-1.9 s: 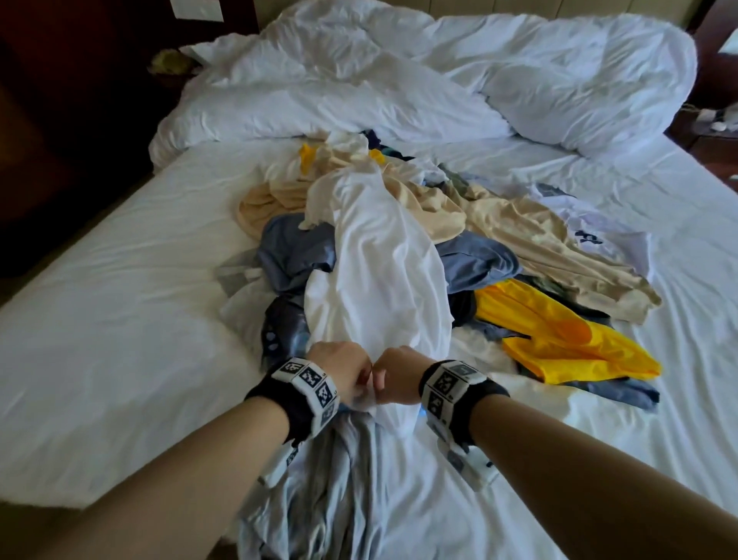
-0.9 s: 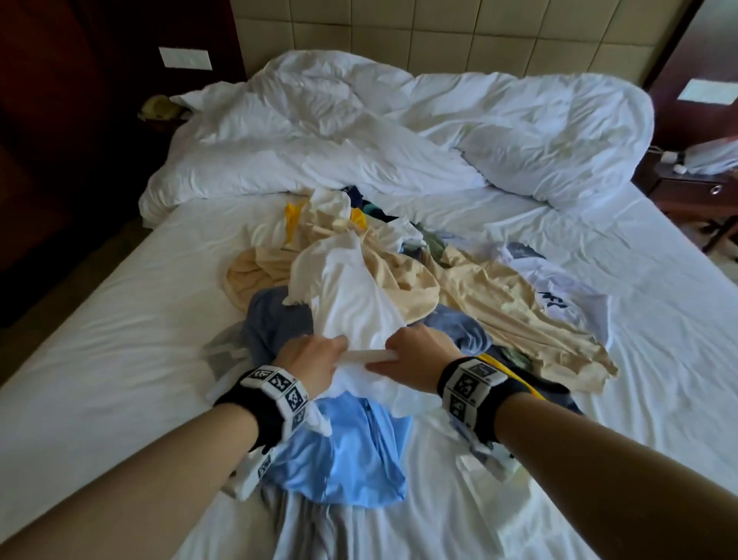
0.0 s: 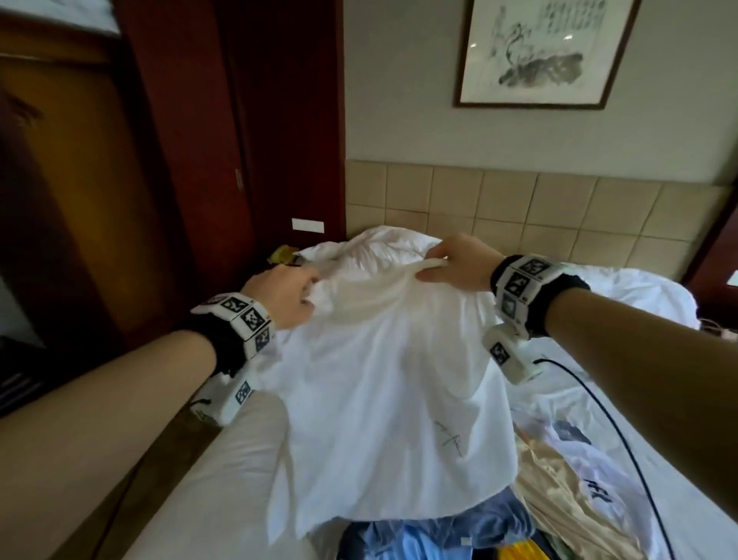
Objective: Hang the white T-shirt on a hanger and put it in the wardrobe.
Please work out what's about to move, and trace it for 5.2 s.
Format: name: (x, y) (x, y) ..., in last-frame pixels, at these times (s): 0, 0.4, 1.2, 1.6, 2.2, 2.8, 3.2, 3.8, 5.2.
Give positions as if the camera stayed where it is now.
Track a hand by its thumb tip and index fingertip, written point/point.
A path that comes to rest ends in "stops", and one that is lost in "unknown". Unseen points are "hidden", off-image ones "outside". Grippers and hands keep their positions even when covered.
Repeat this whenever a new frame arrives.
white T-shirt: (386, 398) (356, 379) outside outside outside outside hidden hidden hidden
left hand: (310, 304)/(322, 285) (318, 269)/(324, 260) outside outside outside unknown
right hand: (418, 275)/(427, 278) (308, 265)/(320, 267) (1, 365)/(3, 383) outside outside outside unknown

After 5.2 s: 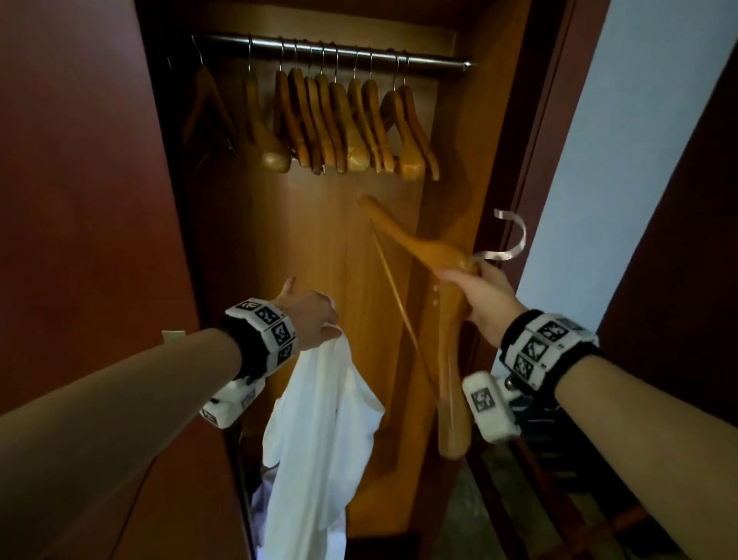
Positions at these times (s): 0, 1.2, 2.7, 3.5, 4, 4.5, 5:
white T-shirt: (321, 445) (389, 476) (406, 467) (427, 479) (430, 466) (443, 458) (458, 462)
wide-shouldered wooden hanger: (444, 277) (457, 297) (460, 373) (470, 380) (471, 371) (483, 375) (465, 351)
left hand: (340, 330)/(333, 329) (367, 352)/(350, 353) (293, 351)/(295, 335) (294, 360)/(308, 352) (288, 331)/(327, 336) (302, 318)/(331, 327) (379, 340)/(378, 341)
right hand: (433, 280)/(444, 273) (470, 291)/(455, 293) (471, 381)/(470, 388) (485, 381)/(496, 395) (498, 374)/(500, 393) (471, 382)/(481, 390) (469, 351)/(464, 357)

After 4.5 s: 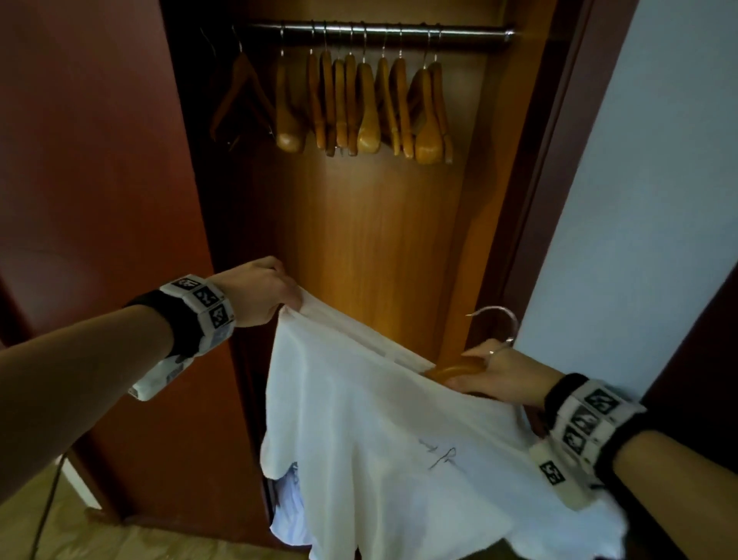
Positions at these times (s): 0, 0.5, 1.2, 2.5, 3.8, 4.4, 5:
white T-shirt: (404, 450) (405, 453) (371, 426) (389, 412) (517, 323) (481, 225) (451, 213)
wide-shouldered wooden hanger: (459, 372) (437, 342) (393, 285) (344, 239) (491, 163) (496, 72) (471, 92)
left hand: (281, 292)/(312, 304) (343, 319)/(345, 321) (349, 301)/(326, 306) (305, 274)/(292, 273) (436, 222)/(433, 179) (442, 167)/(460, 132) (435, 146)/(448, 126)
right hand: (442, 377)/(451, 387) (434, 342)/(436, 349) (440, 345)/(447, 327) (540, 394)/(537, 369) (580, 222)/(590, 232) (486, 97)/(514, 101) (462, 115)/(488, 110)

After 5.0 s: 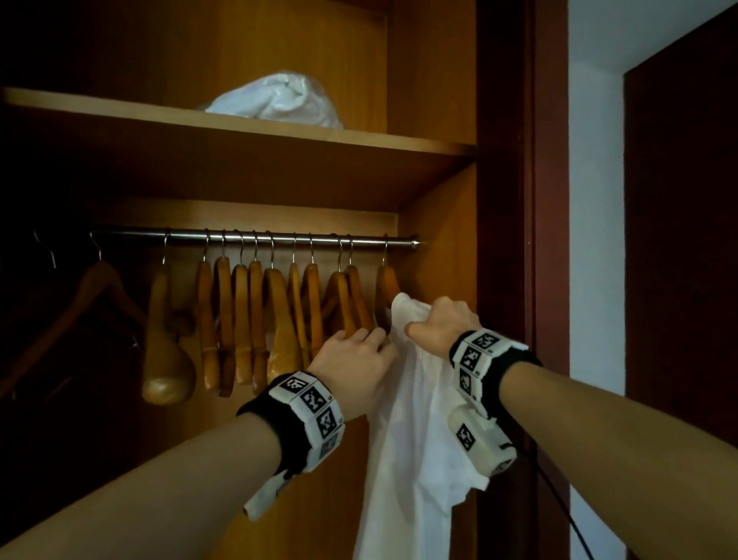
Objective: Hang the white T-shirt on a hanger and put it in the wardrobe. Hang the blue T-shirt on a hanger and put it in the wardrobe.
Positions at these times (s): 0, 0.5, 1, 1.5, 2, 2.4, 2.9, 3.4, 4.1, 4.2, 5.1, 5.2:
white T-shirt: (415, 445) (416, 495) (416, 495) (416, 495) (416, 495) (416, 495) hidden hidden hidden hidden hidden hidden
slim wooden hanger: (359, 297) (359, 297) (359, 285) (389, 297) (429, 395) outside hidden hidden hidden hidden hidden hidden
left hand: (389, 370)/(398, 343) (403, 339)/(398, 313) (402, 355)/(402, 322) (379, 360)/(372, 346) (478, 458)/(478, 466) unknown
right hand: (409, 327)/(431, 318) (391, 304)/(387, 322) (381, 297)/(372, 307) (389, 315)/(378, 332) (522, 545)/(511, 552) unknown

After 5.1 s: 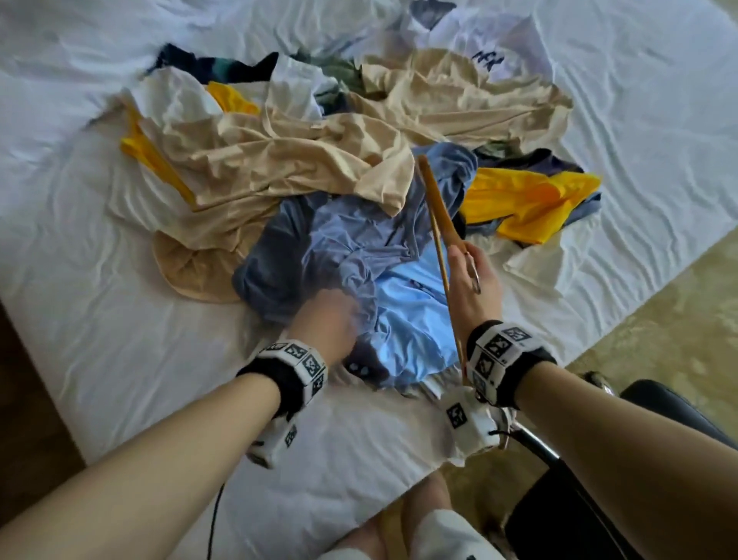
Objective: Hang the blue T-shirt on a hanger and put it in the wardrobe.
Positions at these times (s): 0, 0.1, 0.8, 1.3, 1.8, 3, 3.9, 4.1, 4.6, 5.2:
slim wooden hanger: (447, 237) (450, 223) (470, 210) outside (202, 209) outside (117, 320) (135, 349) outside (161, 183)
slate-blue T-shirt: (334, 248) (334, 248) (349, 241) (368, 254) (280, 316) (243, 321) (226, 354) (241, 363) (270, 344) (258, 374)
left hand: (355, 325)/(354, 309) (383, 298)/(389, 283) (418, 262)/(422, 257) (350, 270)/(339, 270) (191, 332)/(176, 330) (170, 379)/(127, 406) (103, 415)/(60, 428) (118, 420)/(60, 436) (172, 428)/(121, 454) (175, 433)/(108, 478)
right hand: (455, 245)/(453, 242) (458, 233)/(456, 231) (477, 211)/(470, 214) outside (230, 173)/(288, 252) unknown

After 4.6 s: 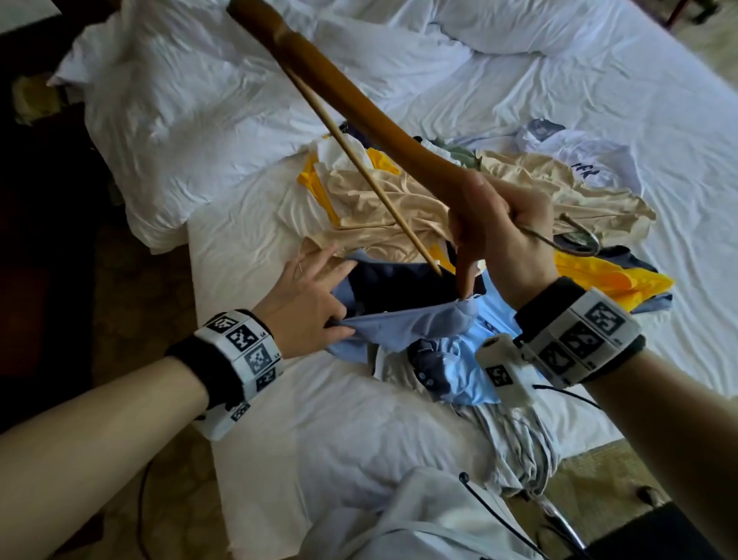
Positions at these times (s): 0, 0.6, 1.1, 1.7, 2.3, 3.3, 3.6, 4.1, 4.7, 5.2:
slim wooden hanger: (432, 179) (436, 202) (429, 223) (436, 271) (442, 308) (399, 236) (410, 194) (436, 126) outside hidden
slate-blue T-shirt: (398, 314) (385, 330) (378, 318) (382, 331) (395, 340) (398, 330) (388, 326) (431, 328) (508, 323) outside
left hand: (350, 333)/(325, 336) (348, 338)/(319, 344) (368, 315)/(332, 330) (327, 318)/(306, 324) (290, 321)/(274, 322) (365, 267)/(360, 241) (336, 251)/(327, 226) (334, 233)/(327, 205) (351, 194)/(323, 194) unknown
right hand: (474, 164)/(444, 191) (471, 197)/(441, 214) (461, 214)/(436, 240) (471, 268)/(455, 305) (472, 295)/(468, 317) (411, 228)/(421, 240) (477, 261)/(490, 233) (579, 177)/(570, 130) (685, 116)/(671, 98) (367, 183)/(400, 119)

